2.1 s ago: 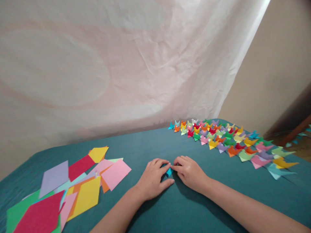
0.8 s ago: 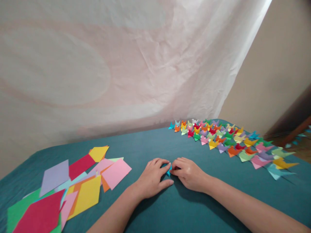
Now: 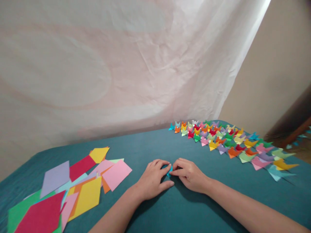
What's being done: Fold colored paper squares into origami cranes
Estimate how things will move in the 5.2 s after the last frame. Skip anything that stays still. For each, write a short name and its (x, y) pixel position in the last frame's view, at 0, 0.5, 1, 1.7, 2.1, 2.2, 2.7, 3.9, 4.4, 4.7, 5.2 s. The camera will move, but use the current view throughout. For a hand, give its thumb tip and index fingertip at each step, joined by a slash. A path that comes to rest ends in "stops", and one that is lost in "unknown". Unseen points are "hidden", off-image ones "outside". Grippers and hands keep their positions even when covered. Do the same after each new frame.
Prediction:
folded blue origami paper: (169, 171) (169, 172) (168, 169) (165, 166) (165, 165) (165, 165) (165, 165) (166, 166) stops
left hand: (174, 185)/(175, 170) (173, 184)/(174, 168) (171, 179)/(171, 165) (168, 174)/(167, 162) (163, 167)/(165, 158) (160, 165)/(165, 158) (160, 163)/(165, 160) (163, 163)/(166, 160) stops
right hand: (176, 173)/(170, 177) (177, 168)/(172, 171) (179, 168)/(171, 168) (170, 166)/(165, 166) (167, 162)/(163, 162) (167, 161)/(163, 162) (167, 160)/(163, 163) (166, 160)/(165, 164) (169, 162)/(163, 161) (168, 161)/(164, 163) (168, 161)/(166, 162)

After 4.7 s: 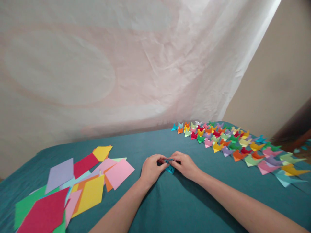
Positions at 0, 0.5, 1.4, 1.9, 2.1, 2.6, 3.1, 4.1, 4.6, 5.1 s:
left hand: (167, 165)/(168, 160) (167, 166)/(169, 161) (170, 164)/(170, 161) (168, 163)/(172, 162) (167, 163)/(172, 161) (168, 164)/(169, 163) (166, 165)/(163, 167) (166, 164)/(164, 167) (165, 163)/(164, 166) (165, 165)/(166, 164)
right hand: (170, 161)/(166, 163) (171, 162)/(169, 162) (171, 162)/(168, 163) (171, 162)/(169, 163) (171, 164)/(168, 164) (171, 164)/(169, 164) (170, 165)/(169, 166) (171, 166)/(169, 166) (173, 166)/(168, 165) (174, 167)/(168, 167)

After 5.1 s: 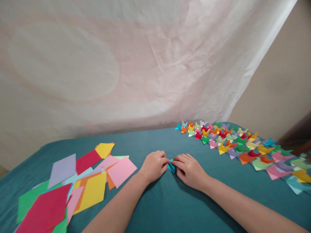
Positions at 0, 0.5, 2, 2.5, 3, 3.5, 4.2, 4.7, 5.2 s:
left hand: (168, 164)/(170, 164) (166, 165)/(172, 163) (167, 163)/(172, 164) (166, 163)/(172, 164) (165, 164)/(172, 164) (166, 163)/(172, 164) (167, 165)/(172, 164) (174, 169)/(172, 162) (176, 175)/(175, 159)
right hand: (178, 167)/(171, 166) (179, 166)/(169, 165) (188, 179)/(171, 171) (193, 181)/(172, 175) (194, 175)/(171, 171) (183, 171)/(170, 167) (192, 178)/(174, 179) (179, 165)/(177, 163) (177, 167)/(177, 163)

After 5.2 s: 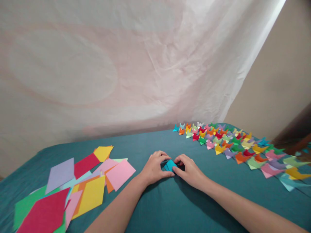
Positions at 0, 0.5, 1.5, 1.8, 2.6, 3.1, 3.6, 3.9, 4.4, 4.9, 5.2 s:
folded blue origami paper: (170, 166) (170, 160) (172, 161) (171, 161) (169, 162) (169, 162) (170, 161) (170, 161) (169, 162) (168, 161) (167, 160)
left hand: (174, 176)/(173, 161) (173, 163)/(170, 156) (170, 164)/(172, 165) (165, 164)/(169, 164) (170, 168)/(172, 159) stops

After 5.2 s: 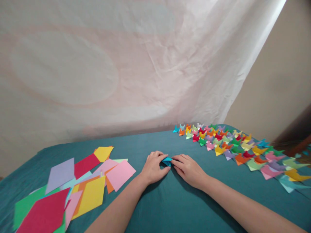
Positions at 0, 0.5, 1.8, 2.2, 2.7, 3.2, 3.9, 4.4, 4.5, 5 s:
left hand: (169, 168)/(170, 156) (167, 164)/(169, 157) (168, 163)/(169, 156) (166, 164)/(169, 156) (169, 162)/(170, 156) stops
right hand: (176, 166)/(170, 163) (175, 166)/(169, 163) (171, 161)/(169, 161) (169, 163)/(168, 161) (169, 162)/(169, 161) stops

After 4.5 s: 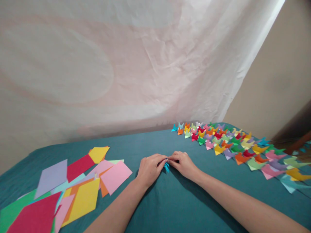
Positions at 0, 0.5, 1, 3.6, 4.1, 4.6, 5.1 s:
left hand: (166, 161)/(170, 160) (167, 162)/(170, 160) (169, 166)/(169, 160) (159, 177)/(171, 170) (157, 178)/(171, 173) (157, 176)/(171, 173) (160, 175)/(169, 166)

